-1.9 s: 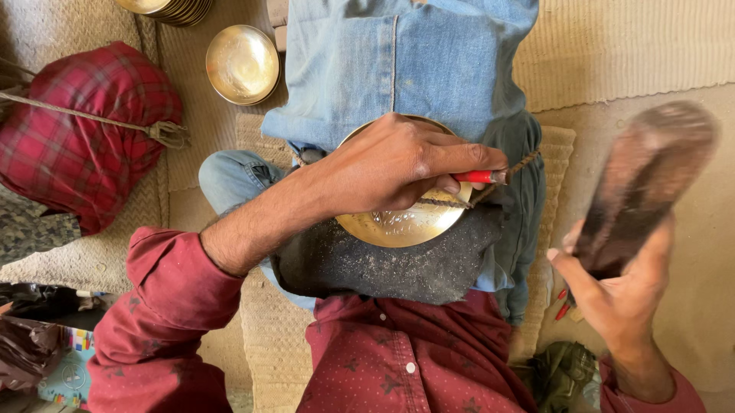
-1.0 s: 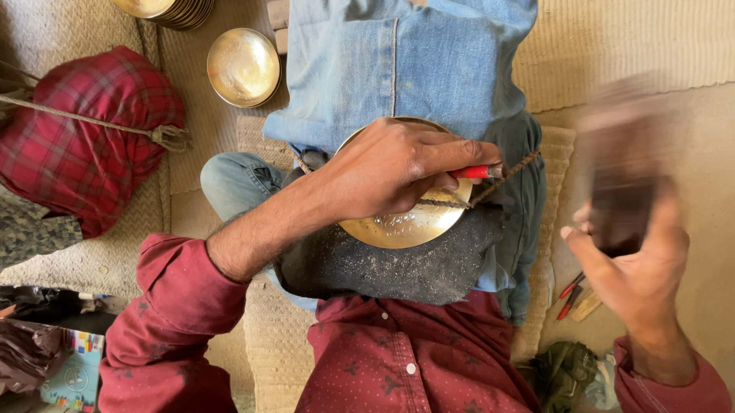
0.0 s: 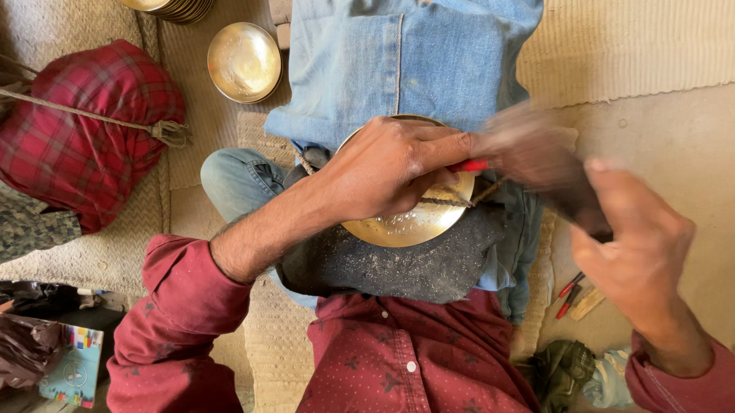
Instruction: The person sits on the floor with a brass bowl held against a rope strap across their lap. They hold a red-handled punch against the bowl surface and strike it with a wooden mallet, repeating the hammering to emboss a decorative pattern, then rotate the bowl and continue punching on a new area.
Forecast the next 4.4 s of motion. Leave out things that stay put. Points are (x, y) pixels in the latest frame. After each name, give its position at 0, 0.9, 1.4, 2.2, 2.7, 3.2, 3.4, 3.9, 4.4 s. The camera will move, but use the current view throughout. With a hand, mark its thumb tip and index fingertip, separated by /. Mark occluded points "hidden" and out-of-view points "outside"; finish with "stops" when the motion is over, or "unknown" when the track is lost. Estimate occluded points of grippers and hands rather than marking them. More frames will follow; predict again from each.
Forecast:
dark wooden mallet: (551, 178) (625, 138) (532, 166) (572, 141) (507, 150) (509, 143) (506, 145) (528, 126) (587, 82)
red-handled metal punch: (467, 165) (469, 161) (456, 166) (438, 152) (426, 158) (429, 157) (424, 158) (431, 149) (429, 146)
left hand: (441, 183)/(490, 141) (437, 179)/(487, 137) (442, 177)/(466, 147) (421, 162)/(442, 133) (424, 169)/(428, 149) (409, 169)/(430, 140) (417, 169)/(426, 149) (416, 164)/(431, 129) (414, 158)/(431, 125)
right hand: (583, 217)/(603, 171) (573, 197)/(614, 161) (578, 206)/(583, 150) (565, 195)/(641, 128) (574, 189)/(540, 131) (561, 185)/(573, 101) (582, 183)/(541, 115) (574, 175)/(592, 89) (557, 177)/(589, 69)

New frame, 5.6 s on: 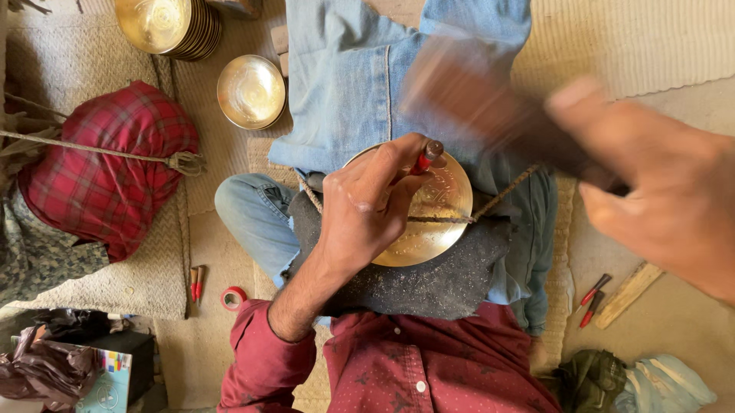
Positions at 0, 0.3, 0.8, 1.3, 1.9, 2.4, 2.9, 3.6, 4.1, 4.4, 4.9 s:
dark wooden mallet: (517, 120) (519, 133) (535, 104) (571, 83) (523, 112) (563, 77) (500, 120) (493, 74) (451, 120) (465, 85) (453, 115)
red-handled metal punch: (423, 161) (419, 162) (416, 160) (416, 160) (412, 160) (408, 161) (368, 168) (384, 169) stops
left hand: (416, 176)/(418, 143) (409, 177)/(417, 153) (413, 173)/(415, 144) (413, 176)/(411, 147) (407, 172)/(407, 144) (406, 170)/(403, 150) (388, 177)/(356, 154) (389, 174)/(379, 154) stops
right hand: (586, 181)/(573, 101) (581, 175)/(570, 83) (571, 181)/(572, 70) (573, 176)/(575, 71) (585, 170)/(568, 75) (583, 175)/(571, 72) (587, 171)/(539, 92) (544, 164)/(548, 73) (556, 167)/(485, 83) (552, 164)/(492, 77) (569, 161)/(492, 78)

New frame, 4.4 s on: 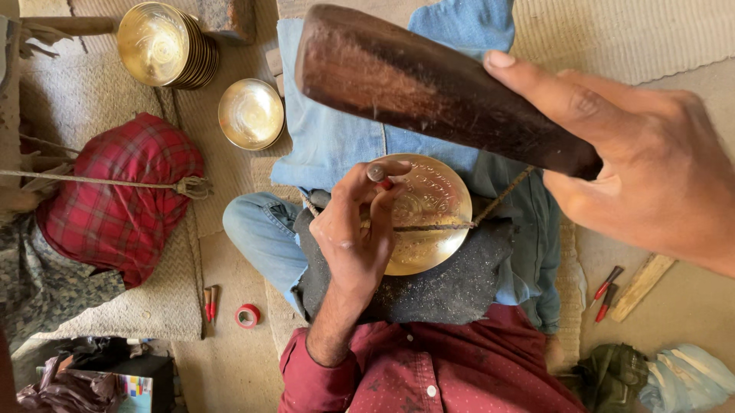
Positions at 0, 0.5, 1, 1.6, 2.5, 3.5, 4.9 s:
dark wooden mallet: (454, 94) (446, 122) (445, 122) (441, 103) (443, 104) (441, 124) (447, 151)
red-handled metal punch: (384, 180) (383, 178) (383, 179) (381, 181) (381, 181) (380, 180) (374, 193)
right hand: (547, 163)/(478, 86) (564, 159)/(480, 85) (549, 160)/(479, 85) (539, 165)/(474, 56) (551, 159)/(485, 58) (559, 158)/(475, 84) (563, 165)/(468, 100)

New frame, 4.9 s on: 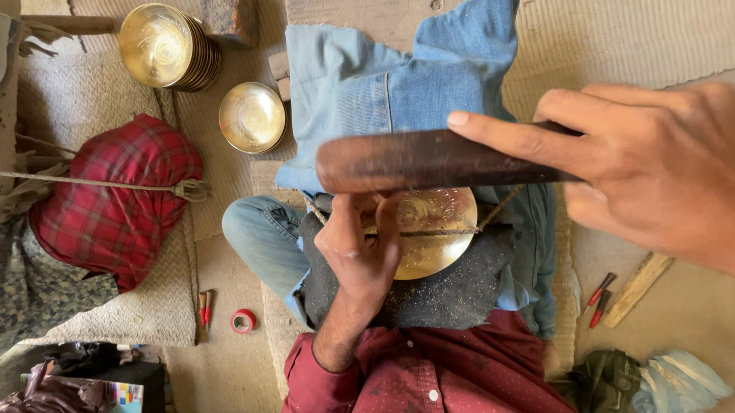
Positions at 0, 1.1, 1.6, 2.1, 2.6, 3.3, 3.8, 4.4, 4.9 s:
dark wooden mallet: (454, 158) (591, 212) (554, 272) (554, 272) (554, 272) (554, 272) (554, 272) (615, 232) (685, 283)
red-handled metal punch: (378, 198) (271, 245) (343, 217) (357, 217) (356, 216) (356, 215) (332, 227) (482, 197) (487, 216)
embossed brass bowl: (416, 219) (416, 219) (411, 212) (418, 200) (414, 205) (411, 208) (408, 215) stops
left hand: (387, 190)/(371, 185) (292, 244)/(251, 235) (343, 224)/(333, 202) (354, 229)/(349, 205) (355, 228)/(350, 204) (350, 229)/(351, 203) (332, 222)/(325, 210) (473, 218)/(497, 180) (470, 235)/(519, 207)
right hand: (565, 173)/(475, 109) (579, 214)/(590, 199) (553, 200)/(553, 187) (484, 202)/(490, 197) (480, 201)/(486, 198) (475, 225)/(483, 210) (556, 231)/(564, 207) (588, 256)/(598, 240) (615, 299)/(715, 281)

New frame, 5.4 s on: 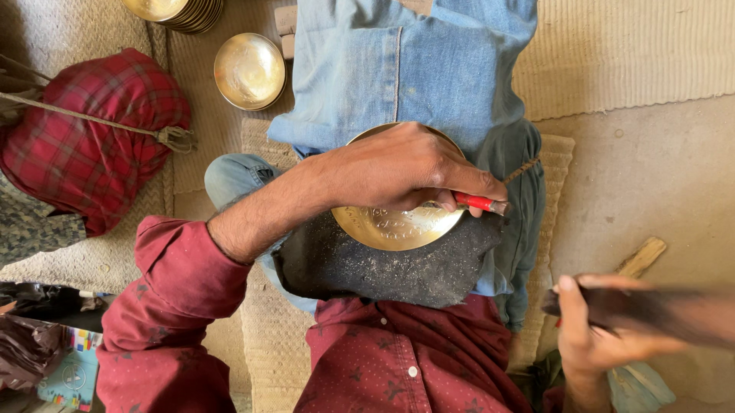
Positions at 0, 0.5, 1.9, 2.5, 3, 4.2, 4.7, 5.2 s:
dark wooden mallet: (649, 312) (596, 252) (608, 222) (570, 219) (617, 200) (577, 189) (553, 187) (620, 154)
red-handled metal punch: (477, 202) (476, 199) (476, 190) (473, 186) (470, 183) (470, 176) (467, 173) (467, 171)
left hand: (458, 215)/(510, 192) (459, 217)/(508, 193) (450, 196)/(507, 173) (450, 195)/(499, 165) (451, 199)/(494, 166) (455, 197)/(491, 159) (448, 193)/(485, 153) (450, 194)/(482, 150)
right hand: (575, 288)/(687, 310) (546, 267)/(626, 253) (540, 259)/(594, 223) (543, 257)/(597, 210) (556, 248)/(600, 212) (557, 228)/(608, 194) (557, 226)/(598, 169) (561, 220)/(595, 177)

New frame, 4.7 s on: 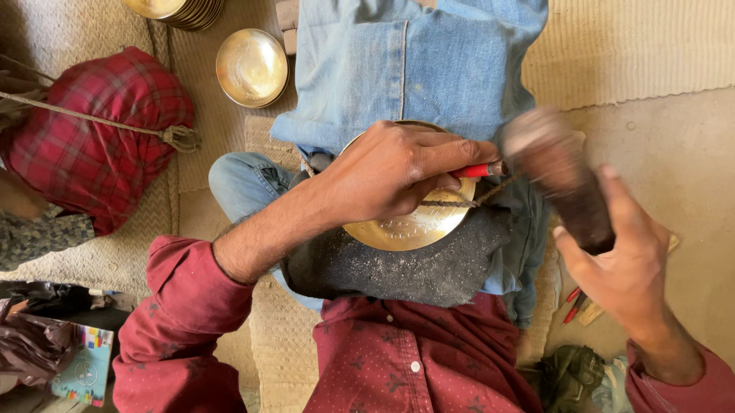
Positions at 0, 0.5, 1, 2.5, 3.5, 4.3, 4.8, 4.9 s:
dark wooden mallet: (563, 184) (633, 148) (656, 127) (587, 166) (514, 148) (567, 117) (515, 144) (579, 109)
red-handled metal punch: (474, 171) (474, 168) (473, 167) (455, 158) (451, 162) (455, 156) stops
left hand: (455, 191)/(492, 150) (457, 192)/(490, 147) (450, 183)/(490, 144) (434, 172)/(462, 144) (430, 175)/(459, 145) (433, 171)/(466, 135) (418, 169)/(457, 144) (425, 168)/(454, 141)
right hand: (566, 222)/(610, 164) (571, 216)/(606, 172) (563, 204)/(646, 129) (527, 232)/(567, 211) (562, 187)/(579, 130) (566, 189)/(619, 108) (571, 183)/(610, 111) (568, 188)/(608, 110)

